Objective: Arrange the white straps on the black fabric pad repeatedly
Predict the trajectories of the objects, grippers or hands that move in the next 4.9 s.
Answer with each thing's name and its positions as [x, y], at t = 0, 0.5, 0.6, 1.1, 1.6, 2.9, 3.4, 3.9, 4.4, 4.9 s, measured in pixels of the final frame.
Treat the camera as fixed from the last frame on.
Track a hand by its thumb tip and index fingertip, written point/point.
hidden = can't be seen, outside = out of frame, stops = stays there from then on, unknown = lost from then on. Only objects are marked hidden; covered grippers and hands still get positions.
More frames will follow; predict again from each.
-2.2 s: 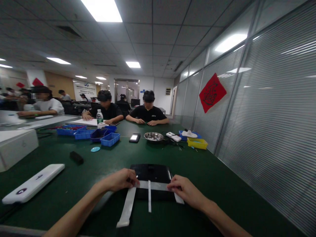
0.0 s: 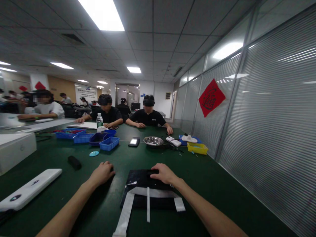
black rectangular pad: [151, 187] [161, 176] [173, 170] [229, 176] [227, 183] [236, 183] [236, 183] [224, 182] [184, 172] [149, 184]
white E-shaped strap piece: [148, 192] [158, 177] [168, 167] [221, 171] [217, 178] [203, 153] [194, 182] [188, 175] stops
left hand: [114, 172]/[113, 169] [114, 172]/[113, 170] [114, 172]/[113, 171] [114, 172]/[113, 171] [114, 172]/[113, 170] [115, 172]/[113, 171] [115, 172]/[113, 171] [111, 171]/[113, 170] [123, 157]/[122, 159] [132, 172]/[135, 165]
right hand: [151, 176]/[150, 171] [164, 166]/[163, 165] [174, 161]/[173, 162] [237, 174]/[238, 178] [234, 178]/[238, 184] [220, 168]/[218, 161] [207, 179]/[205, 175] [231, 176]/[233, 181] [186, 156]/[186, 154] [149, 171]/[149, 170]

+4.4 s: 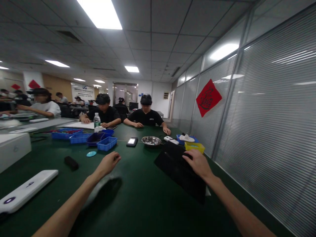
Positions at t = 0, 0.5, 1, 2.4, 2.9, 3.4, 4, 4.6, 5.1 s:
black rectangular pad: [182, 171] [146, 183] [146, 187] stops
white E-shaped strap piece: [207, 192] [207, 192] [207, 192] [179, 156] [147, 177] [145, 191] stops
left hand: [121, 157]/[120, 159] [130, 172]/[133, 165] [129, 185]/[132, 170] [129, 168]/[131, 161] [134, 174]/[132, 181] [133, 189]/[130, 189] [132, 190]/[128, 191] [131, 191]/[134, 189] [132, 192]/[140, 195]
right hand: [184, 155]/[183, 154] [147, 171]/[148, 170] [148, 171]/[147, 167] [197, 172]/[193, 172] [170, 183]/[169, 186] [170, 191]/[167, 190] [168, 191]/[165, 190] [167, 192]/[166, 191] [151, 194]/[144, 195]

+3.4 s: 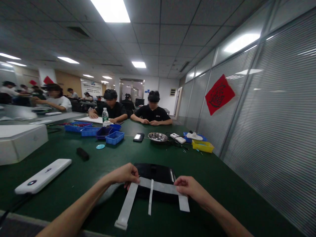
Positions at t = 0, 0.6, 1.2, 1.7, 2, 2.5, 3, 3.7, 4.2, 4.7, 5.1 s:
left hand: [140, 182]/[137, 182] [140, 183]/[135, 183] [138, 184]/[141, 182] [140, 185]/[147, 188] [140, 185]/[147, 189] [141, 186]/[148, 188] [140, 186]/[147, 188] [141, 186]/[147, 187] [140, 186]/[147, 188] [138, 186]/[144, 189] [136, 186]/[141, 188]
right hand: [177, 188]/[174, 186] [175, 187]/[172, 186] [175, 188]/[173, 187] [159, 189]/[152, 189] [149, 192]/[149, 190] [151, 202]/[148, 192] [152, 210]/[148, 196] [150, 198]/[148, 189] [157, 192]/[156, 196] [174, 190]/[172, 199] [173, 190]/[171, 195]

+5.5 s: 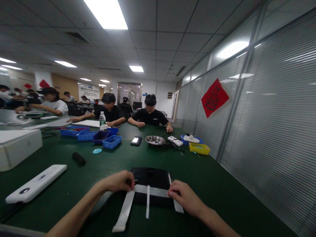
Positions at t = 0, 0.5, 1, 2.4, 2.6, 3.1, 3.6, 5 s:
black rectangular pad: [152, 185] [151, 185] [151, 185] [233, 188] [234, 188] [232, 188] [232, 188] hidden
white E-shaped strap piece: [149, 190] [148, 190] [148, 190] [220, 181] [220, 181] [220, 181] [209, 153] [194, 172]
left hand: [130, 191]/[133, 190] [115, 171]/[115, 171] [116, 170]/[115, 171] [116, 164]/[114, 167] stops
right hand: [170, 191]/[168, 197] [158, 177]/[154, 172] [151, 175]/[150, 172] [237, 181]/[238, 184] [237, 178]/[242, 184] [240, 196]/[243, 196] [227, 167]/[227, 163] unknown

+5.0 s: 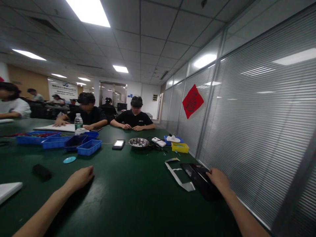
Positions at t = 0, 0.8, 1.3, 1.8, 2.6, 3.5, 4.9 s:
black rectangular pad: hidden [149, 182] [130, 189] stops
white E-shaped strap piece: [173, 172] [173, 172] [173, 172] [173, 172] [169, 158] [131, 177] [128, 193]
left hand: [94, 174]/[91, 176] [94, 173]/[92, 175] [95, 174]/[94, 175] [114, 183]/[117, 171] [116, 187]/[119, 172] [120, 174]/[119, 179] [118, 192]/[109, 195]

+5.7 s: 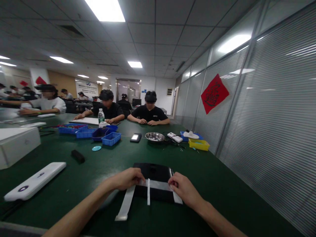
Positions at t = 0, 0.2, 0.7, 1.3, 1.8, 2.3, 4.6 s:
black rectangular pad: [152, 180] [152, 180] [152, 180] [152, 180] [152, 180] [152, 180] [231, 179]
white E-shaped strap piece: [149, 184] [149, 183] [148, 184] [149, 183] [149, 183] [149, 183] [220, 170]
left hand: [138, 183]/[145, 184] [139, 183]/[146, 186] [141, 183]/[146, 186] [139, 183]/[146, 184] [139, 183]/[145, 185] [137, 183]/[140, 184] [118, 164]/[117, 166]
right hand: [171, 185]/[168, 185] [163, 186]/[156, 188] [151, 196]/[146, 191] [154, 206]/[146, 197] [157, 185]/[154, 191] [167, 183]/[164, 186] [236, 171]/[236, 177]

